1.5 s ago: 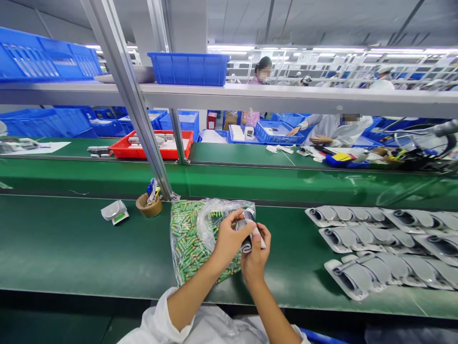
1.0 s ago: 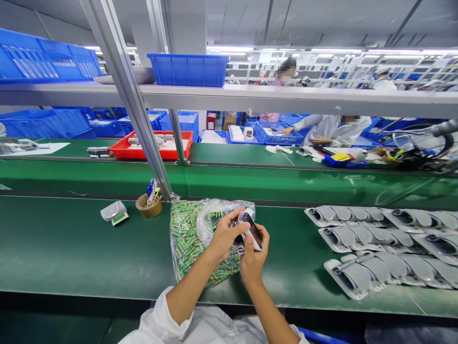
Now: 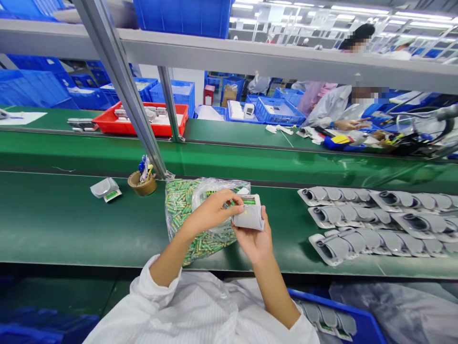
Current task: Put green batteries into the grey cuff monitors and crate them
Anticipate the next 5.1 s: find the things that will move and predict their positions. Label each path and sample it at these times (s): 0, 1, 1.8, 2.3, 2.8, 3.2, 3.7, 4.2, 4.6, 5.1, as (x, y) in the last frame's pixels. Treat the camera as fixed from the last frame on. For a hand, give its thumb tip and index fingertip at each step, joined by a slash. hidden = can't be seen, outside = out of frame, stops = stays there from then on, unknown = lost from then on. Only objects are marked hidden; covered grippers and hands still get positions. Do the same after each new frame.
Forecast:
grey cuff monitor: (248, 212) (253, 223) (248, 220) (245, 220) (247, 220) (241, 227) (242, 225) (244, 222) (246, 225) (243, 226)
green battery: (235, 202) (213, 211) (231, 227) (232, 224) (233, 224) (228, 220) (223, 215) (218, 211) (222, 212) (229, 214)
left hand: (243, 206)/(245, 208) (217, 219)/(220, 221) (235, 228)/(234, 229) (231, 233)/(232, 232) (230, 230)/(234, 232) (223, 227)/(232, 233) (223, 227)/(232, 229) (221, 211)/(224, 217) (227, 209)/(231, 200) (228, 215)/(232, 209)
right hand: (261, 204)/(249, 202) (263, 210)/(244, 209) (259, 211)/(243, 209) (254, 211)/(242, 210) (254, 210)/(244, 209) (247, 216)/(239, 216) (250, 216)/(242, 217) (255, 216)/(249, 213) (257, 216)/(248, 215) (253, 218)/(244, 217)

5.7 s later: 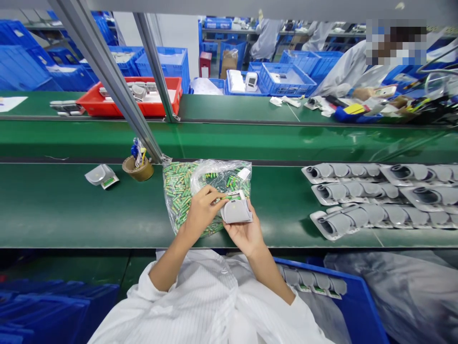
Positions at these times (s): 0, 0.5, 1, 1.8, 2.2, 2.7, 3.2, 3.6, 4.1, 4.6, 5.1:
grey cuff monitor: (236, 208) (236, 212) (235, 217) (240, 206) (239, 203) (254, 205) (272, 214) (272, 217) (281, 219) (269, 222) (261, 223)
green battery: hidden hidden hidden hidden hidden hidden hidden hidden (256, 193) (260, 207) hidden
left hand: (228, 199)/(227, 198) (223, 205)/(226, 203) (229, 208)/(225, 199) (231, 195)/(235, 197) (229, 198)/(231, 193) (231, 232)/(235, 230) (236, 247)/(242, 252) (228, 184)/(232, 180) (247, 197)/(259, 190) (258, 210)/(260, 212) (259, 214)/(257, 214)
right hand: (245, 199)/(236, 202) (244, 201)/(236, 202) (242, 205)/(235, 207) (242, 197)/(247, 193) (248, 195)/(241, 195) (268, 199)/(259, 198) (285, 207)/(276, 206) (286, 210)/(276, 208) (302, 212)/(286, 207) (286, 216)/(276, 211) (275, 216)/(270, 213)

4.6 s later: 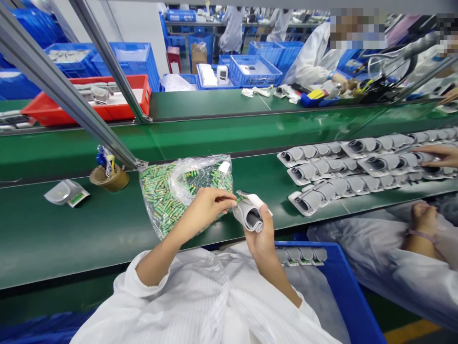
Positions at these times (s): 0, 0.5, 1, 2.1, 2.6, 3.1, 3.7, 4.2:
grey cuff monitor: (249, 212) (242, 215) (239, 214) (237, 220) (248, 216) (290, 246) (273, 265) (273, 259)
left hand: (236, 203)/(239, 205) (238, 207)/(237, 207) (236, 207)/(227, 200) (232, 213)/(232, 213) (239, 212)/(244, 205) (272, 254)/(285, 255) (250, 251)/(254, 255) (251, 250)/(252, 254)
right hand: (263, 204)/(254, 200) (253, 206)/(250, 204) (247, 208)/(246, 203) (241, 204)/(232, 210) (260, 205)/(246, 209) (304, 250)/(287, 244) (273, 278)/(278, 265) (269, 263)/(277, 259)

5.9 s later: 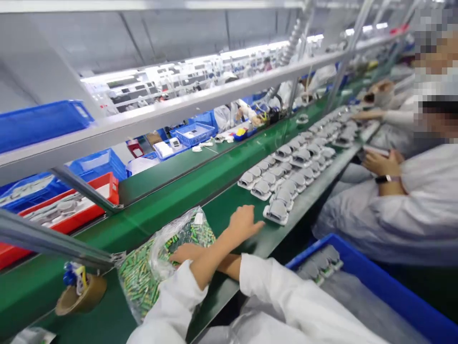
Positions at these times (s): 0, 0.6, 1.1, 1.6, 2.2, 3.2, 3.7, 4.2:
grey cuff monitor: (277, 211) (283, 217) (186, 219) (178, 238) stops
green batteries: hidden (190, 249) (190, 247) (190, 244) (192, 243) (193, 237) (191, 236) (187, 242)
left hand: (268, 228)/(262, 215) (284, 227)/(282, 220) (184, 212)/(190, 209) (177, 229)/(180, 225) (174, 234)/(179, 227) (176, 234)/(179, 228) (178, 233)/(181, 226) (175, 230)/(180, 224)

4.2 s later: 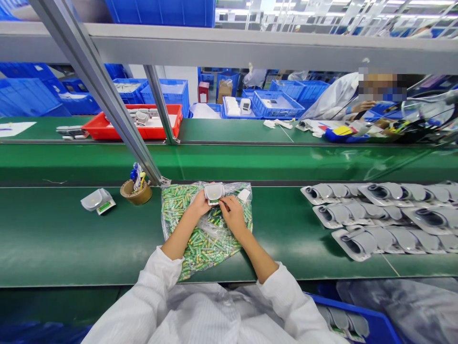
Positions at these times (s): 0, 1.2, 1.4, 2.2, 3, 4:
grey cuff monitor: (214, 193) (213, 189) (213, 189) (225, 190) (226, 189) (303, 260)
green batteries: (221, 202) (236, 195) (235, 194) (227, 200) hidden hidden
left hand: (214, 184)/(219, 181) (221, 196)/(220, 185) (221, 196)/(218, 186) (219, 202)/(220, 183) (224, 197)/(222, 186) (236, 200)/(234, 191)
right hand: (221, 201)/(217, 201) (240, 196)/(240, 190) (238, 195)/(241, 189) (228, 200)/(228, 200) (231, 203)/(223, 200) (321, 272)/(321, 261)

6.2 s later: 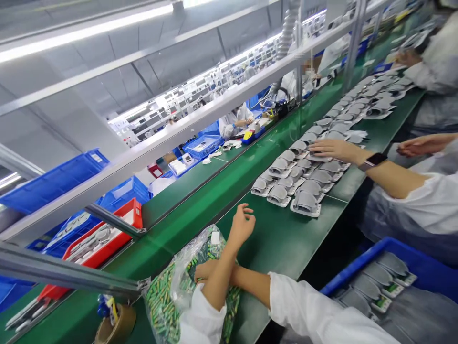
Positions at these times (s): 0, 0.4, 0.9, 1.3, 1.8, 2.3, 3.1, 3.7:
grey cuff monitor: (279, 195) (279, 195) (270, 199) (206, 230) (198, 246) stops
green batteries: hidden hidden (204, 233) (208, 235) (213, 239) (210, 249) (212, 244) (210, 243)
left hand: (257, 218)/(250, 207) (284, 195)/(281, 202) (266, 197)/(266, 199) (196, 232)/(199, 226) (193, 246)/(193, 242) (194, 245)/(197, 242) (187, 249)/(196, 241) (186, 251)/(195, 241)

